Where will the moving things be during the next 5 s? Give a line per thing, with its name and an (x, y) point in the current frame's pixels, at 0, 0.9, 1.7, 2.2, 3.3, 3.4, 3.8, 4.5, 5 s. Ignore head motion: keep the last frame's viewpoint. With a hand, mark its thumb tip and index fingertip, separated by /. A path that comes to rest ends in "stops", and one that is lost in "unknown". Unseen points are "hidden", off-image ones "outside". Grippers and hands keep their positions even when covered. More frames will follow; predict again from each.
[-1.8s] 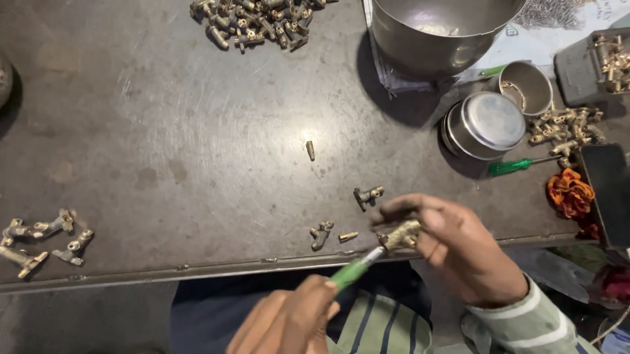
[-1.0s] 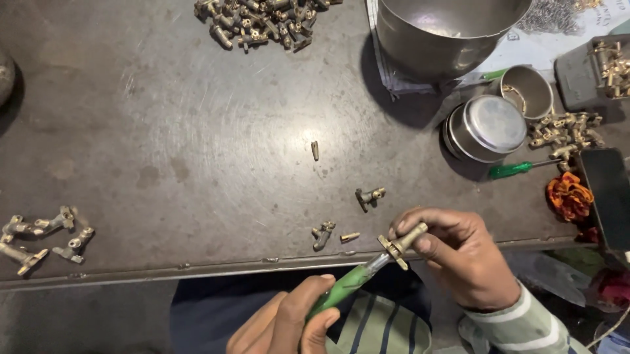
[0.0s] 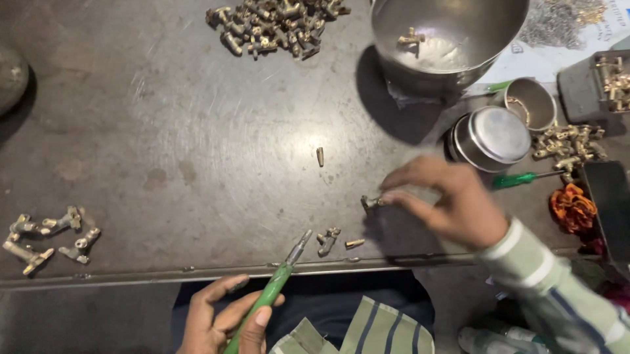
green-handled tool: (275, 285) (308, 288) (287, 301) (284, 298) (317, 336) (301, 319) (330, 312) (346, 311) (426, 309)
brass valve body: (328, 241) (328, 241) (328, 241) (360, 204) (368, 292) (338, 282) (379, 268) (445, 221) hidden
small tapered brass plug: (320, 156) (362, 231) (335, 239) (327, 234) hidden hidden hidden (385, 256) (379, 230)
left hand: (262, 299)/(236, 280) (298, 296)/(279, 267) (282, 312)/(262, 280) (273, 307)/(249, 281) (298, 346)/(289, 333) (292, 341)/(283, 326) (319, 327)/(312, 314) (326, 325)/(320, 283) (345, 329)/(326, 261)
right hand: (395, 192)/(389, 182) (373, 237)/(361, 221) (373, 261)/(336, 243) (379, 203)/(365, 191) (402, 244)/(385, 255) (405, 243)/(387, 246) (385, 274)/(369, 250) (450, 225)/(423, 209) (415, 277)/(398, 258)

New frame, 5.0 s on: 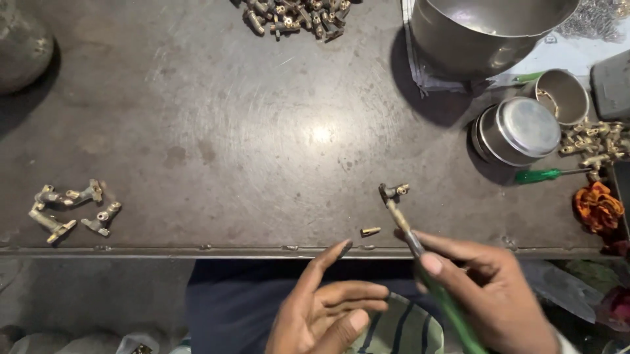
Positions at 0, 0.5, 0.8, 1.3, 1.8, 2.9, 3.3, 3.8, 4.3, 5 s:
green-handled tool: (440, 293) (446, 321) (447, 315) (444, 306) (390, 272) (342, 275) (367, 283) (370, 260) (358, 272) (380, 289)
brass valve body: hidden hidden hidden hidden (432, 249) (415, 232) (415, 230) (423, 218) (428, 214) (469, 199)
small tapered brass plug: (396, 212) (393, 259) (391, 252) (389, 243) (387, 183) hidden hidden hidden hidden (434, 238)
left hand: (358, 307)/(340, 241) (339, 281)/(381, 235) (327, 281)/(373, 232) (325, 271)/(367, 228) (380, 290)/(345, 230) (323, 275)/(318, 251) (341, 290)/(332, 259) (355, 278)/(344, 249) (352, 276)/(341, 251) (352, 291)/(353, 267)
right hand: (430, 261)/(413, 242) (428, 290)/(409, 268) (430, 282)/(408, 262) (433, 269)/(404, 257) (396, 240)/(388, 226) (430, 231)/(414, 206) (427, 225)/(413, 212) (439, 214)/(425, 205) (440, 219)/(420, 197) (487, 206)/(465, 192)

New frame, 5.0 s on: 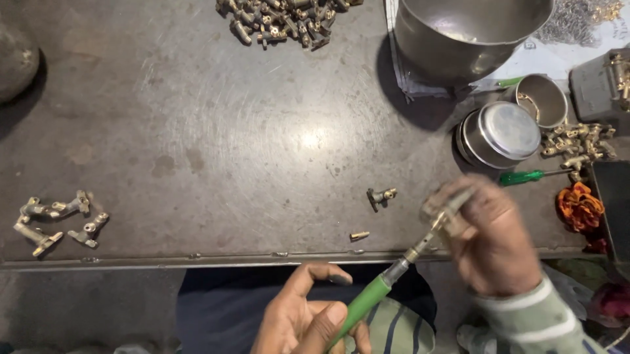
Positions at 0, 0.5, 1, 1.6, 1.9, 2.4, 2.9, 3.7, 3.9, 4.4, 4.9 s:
green-handled tool: (368, 299) (349, 291) (357, 273) (329, 260) (345, 280) (348, 273) (349, 278) (319, 262) (299, 264) (324, 271) (333, 280)
brass valve body: (448, 210) (430, 240) (410, 219) (380, 220) (389, 226) (396, 229) (404, 227) (496, 3) (496, 3) hidden hidden
brass valve body: (381, 198) (381, 198) (381, 198) (381, 198) (381, 198) (381, 198) (381, 198) (381, 198) (381, 198) (391, 208) (380, 227)
small tapered brass plug: (420, 247) (404, 252) hidden hidden hidden hidden hidden hidden hidden hidden hidden
left hand: (340, 302)/(342, 277) (340, 296)/(323, 268) (343, 291)/(335, 276) (311, 278)/(303, 261) (332, 289)/(325, 261) (345, 267)/(336, 236) (357, 280)/(346, 241) (316, 259)/(288, 232) (294, 274)/(268, 238) (318, 279)/(306, 244) (327, 288)/(315, 252)
right hand: (469, 215)/(449, 201) (448, 239)/(446, 221) (426, 202)/(417, 194) (396, 214)/(382, 206) (406, 221)/(391, 216) (414, 215)/(402, 208) (421, 224)/(406, 214) (520, 5)/outside (456, 100)/(454, 89) (399, 216)/(391, 197) (394, 243)/(381, 213)

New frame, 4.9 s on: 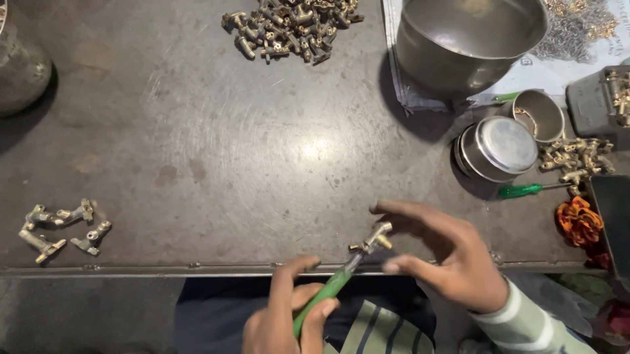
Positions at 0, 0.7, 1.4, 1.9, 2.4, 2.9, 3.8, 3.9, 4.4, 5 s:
green-handled tool: (330, 289) (344, 278) (326, 287) (325, 286) (303, 287) (315, 287) (317, 283) (311, 282) (304, 280) (293, 282)
brass valve body: (377, 237) (386, 246) (417, 220) (406, 232) (427, 225) (409, 241) (441, 231) (442, 228) (417, 208) (453, 209)
small tapered brass plug: hidden hidden (376, 250) (375, 253) (346, 246) (362, 242) (399, 232) (401, 230) (389, 201) (388, 184)
left hand: (324, 297)/(313, 262) (328, 294)/(320, 268) (314, 299)/(302, 268) (314, 305)/(310, 275) (298, 295)/(276, 260) (311, 292)/(289, 253) (317, 292)/(294, 255) (313, 292)/(290, 255) (306, 288)/(283, 252) (295, 290)/(269, 259)
right hand: (391, 254)/(378, 223) (402, 250)/(391, 242) (434, 211)/(421, 208) (422, 229)/(409, 225) (429, 217)/(419, 218) (382, 246)/(370, 234) (416, 235)/(404, 223) (419, 233)/(405, 220) (392, 206)/(392, 194) (420, 204)/(425, 200)

